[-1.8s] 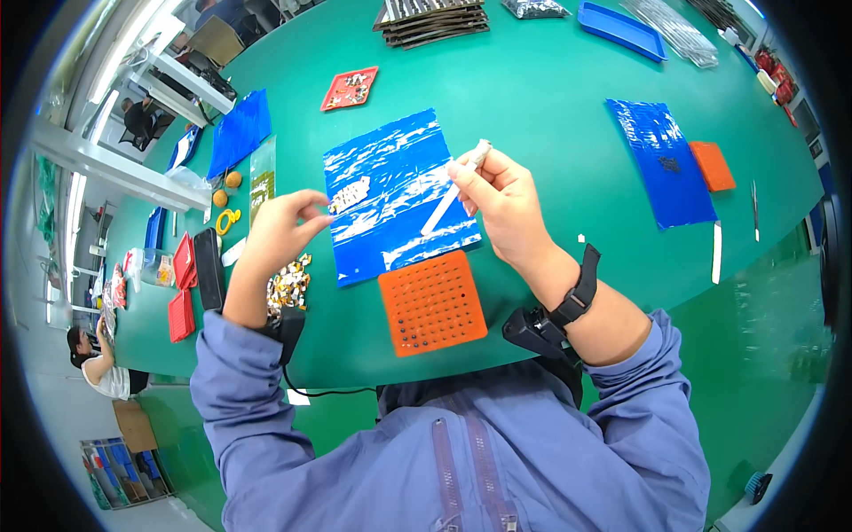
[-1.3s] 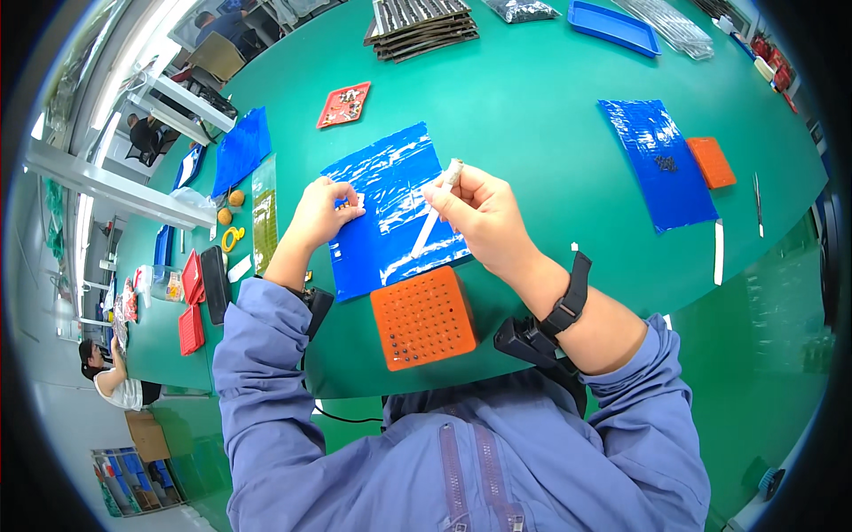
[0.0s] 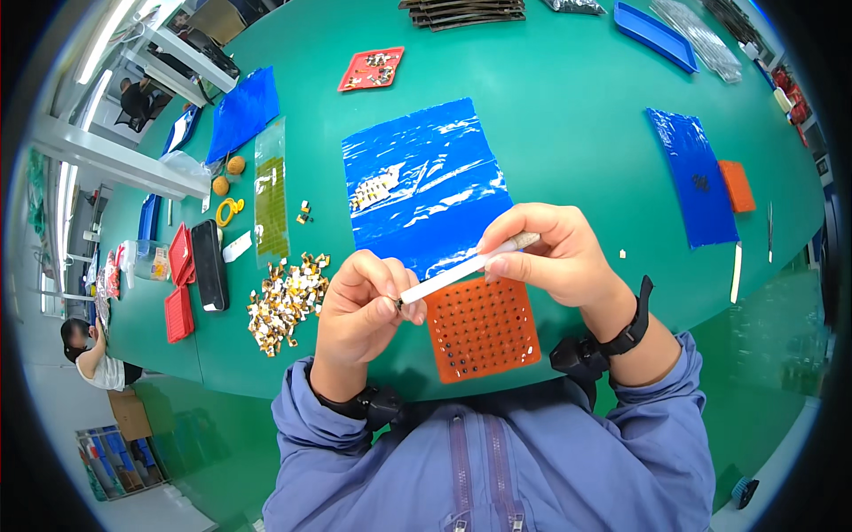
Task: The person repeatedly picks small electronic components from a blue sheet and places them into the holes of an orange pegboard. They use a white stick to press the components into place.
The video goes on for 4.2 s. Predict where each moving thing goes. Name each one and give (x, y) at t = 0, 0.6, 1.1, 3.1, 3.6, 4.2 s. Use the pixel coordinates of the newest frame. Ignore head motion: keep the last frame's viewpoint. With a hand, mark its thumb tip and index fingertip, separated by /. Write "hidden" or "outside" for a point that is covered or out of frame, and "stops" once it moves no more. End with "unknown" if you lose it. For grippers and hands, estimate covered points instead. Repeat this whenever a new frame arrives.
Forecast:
white stick tool: (469, 266) (466, 269) (466, 268) (464, 280) (472, 277) (470, 230)
right hand: (493, 266)/(483, 255) (491, 263)/(481, 255) (488, 260)/(479, 254) (486, 280)/(482, 264) (486, 274)/(486, 267) (492, 229)/(485, 225)

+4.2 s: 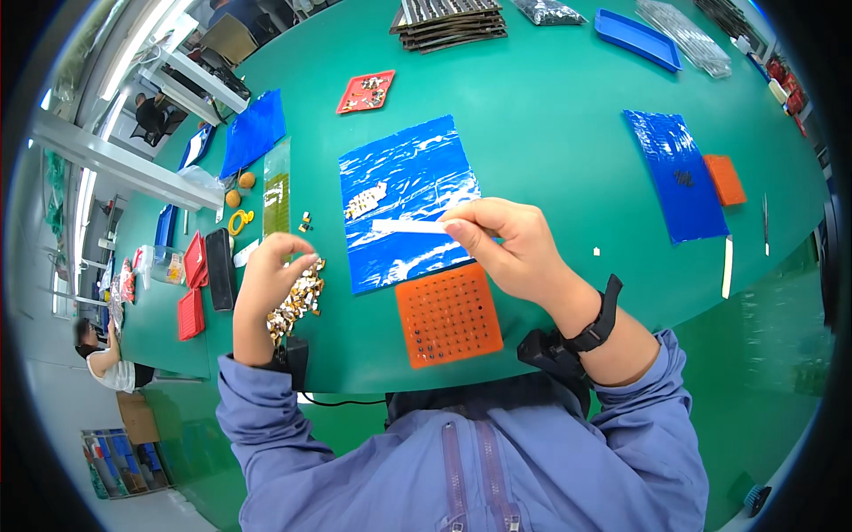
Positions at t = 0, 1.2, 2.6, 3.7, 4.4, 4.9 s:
white stick tool: (434, 227) (448, 279) (440, 245) (427, 265) stops
small white and gold electronic component: hidden (381, 229) (366, 281) stops
left hand: (315, 256)/(310, 251) (379, 234)/(381, 233) (355, 277)/(356, 271) stops
right hand: (452, 225)/(449, 223) (438, 286)/(448, 267) (458, 247)/(456, 232) (442, 259)/(440, 252) (439, 259)/(438, 246) (440, 255)/(439, 254)

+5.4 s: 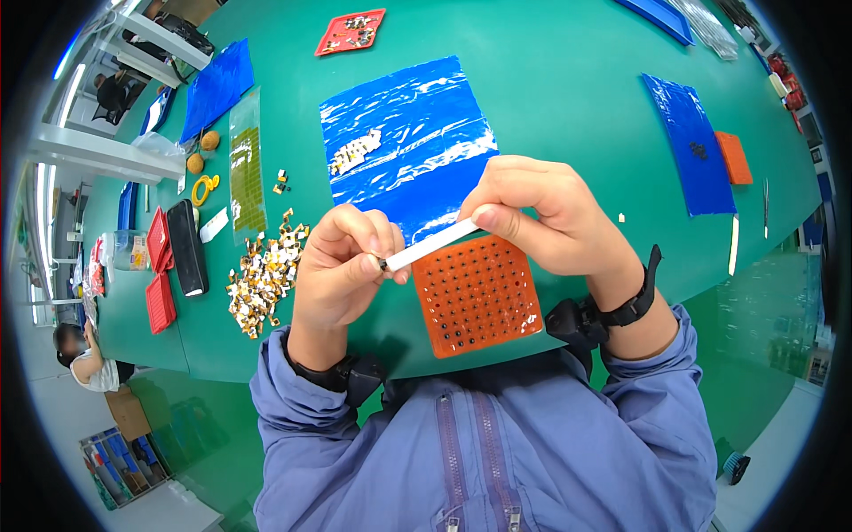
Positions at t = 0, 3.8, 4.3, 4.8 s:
white stick tool: (458, 231) (432, 187) (447, 189) (439, 306)
right hand: (475, 227)/(474, 217) (456, 183)/(461, 191) (464, 189)/(465, 184) (425, 346)/(454, 317)

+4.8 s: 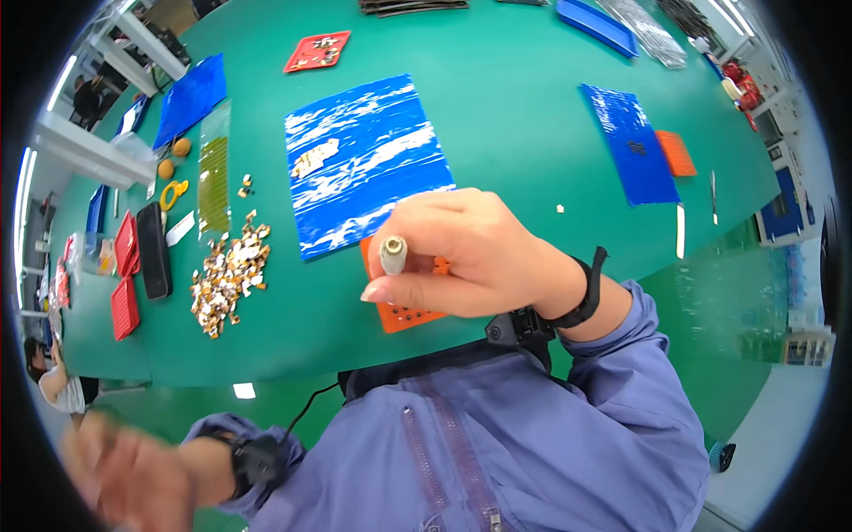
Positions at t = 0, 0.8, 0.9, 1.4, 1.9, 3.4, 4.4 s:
white stick tool: (393, 258) (426, 234) (455, 183) (481, 123) (468, 141) (423, 219) (420, 233)
small white and gold electronic component: hidden hidden hidden hidden (335, 148) (356, 250) (354, 261)
right hand: (381, 294)/(406, 269) (401, 261)/(425, 242) (435, 184)/(449, 183) (488, 99)/(482, 112) (472, 116)/(470, 130) (447, 212)/(438, 205) (437, 228)/(435, 218)

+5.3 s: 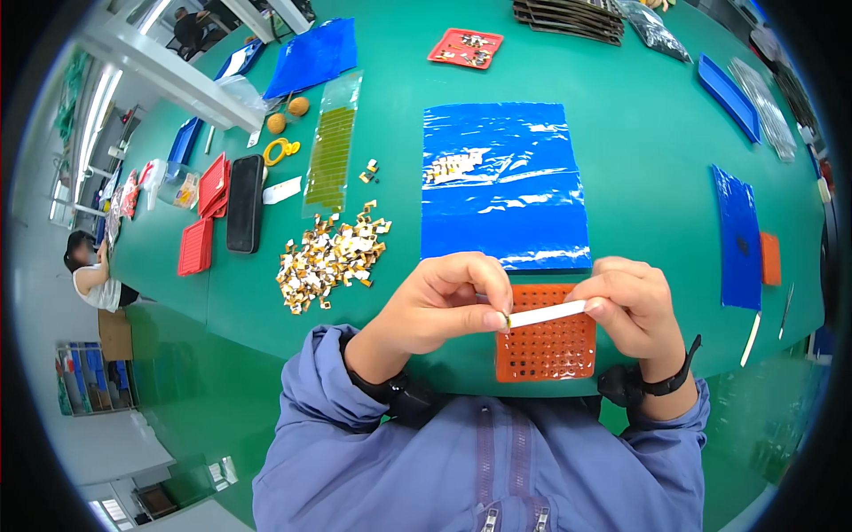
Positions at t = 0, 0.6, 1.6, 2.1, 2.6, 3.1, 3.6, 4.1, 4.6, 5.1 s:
white stick tool: (572, 309) (592, 332) (637, 238) (612, 220) (615, 234) (582, 269) (569, 277) (567, 285) (566, 290) (564, 294)
small white and gold electronic component: (506, 321) (495, 247) hidden hidden hidden hidden hidden hidden hidden hidden
small white and gold electronic component: hidden hidden hidden hidden (468, 158) (497, 278) (499, 296) (499, 299) (496, 303) (497, 309)
left hand: (498, 319)/(494, 310) (488, 246)/(483, 245) (430, 234)/(426, 229) (445, 175)/(437, 163) (466, 160)/(453, 156) (482, 265)/(475, 254) (491, 291)/(484, 283) (492, 292)/(484, 285) (491, 296)/(482, 288) (493, 309)/(486, 297)
right hand: (580, 303)/(578, 300) (573, 343)/(589, 334) (648, 219)/(642, 215) (622, 201)/(617, 200) (624, 216)/(616, 214) (600, 280)/(596, 258) (589, 284)/(583, 265) (584, 288)/(583, 278) (582, 294)/(585, 280) (579, 299)/(581, 287)

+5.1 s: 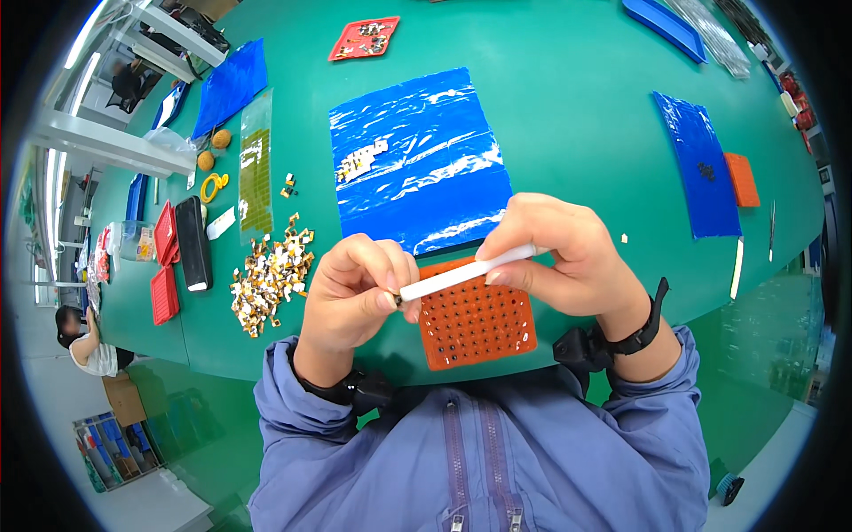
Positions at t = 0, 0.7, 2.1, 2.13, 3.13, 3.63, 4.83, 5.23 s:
white stick tool: (474, 269) (478, 274) (483, 213) (484, 211) (506, 194) (480, 348) (468, 285) (475, 280)
small white and gold electronic component: hidden hidden hidden hidden (371, 165) (426, 291) (386, 328) (395, 321)
left hand: (393, 300)/(385, 289) (393, 298)/(386, 290) (280, 259)/(275, 240) (281, 250)/(275, 232) (366, 176)/(359, 171) (416, 297)/(413, 290) (372, 325)/(373, 317) (390, 324)/(380, 314)
right hand: (493, 270)/(494, 257) (495, 265)/(491, 265) (501, 213)/(497, 206) (503, 210)/(498, 203) (517, 200)/(516, 184) (443, 353)/(476, 348) (489, 287)/(486, 266) (493, 279)/(490, 264)

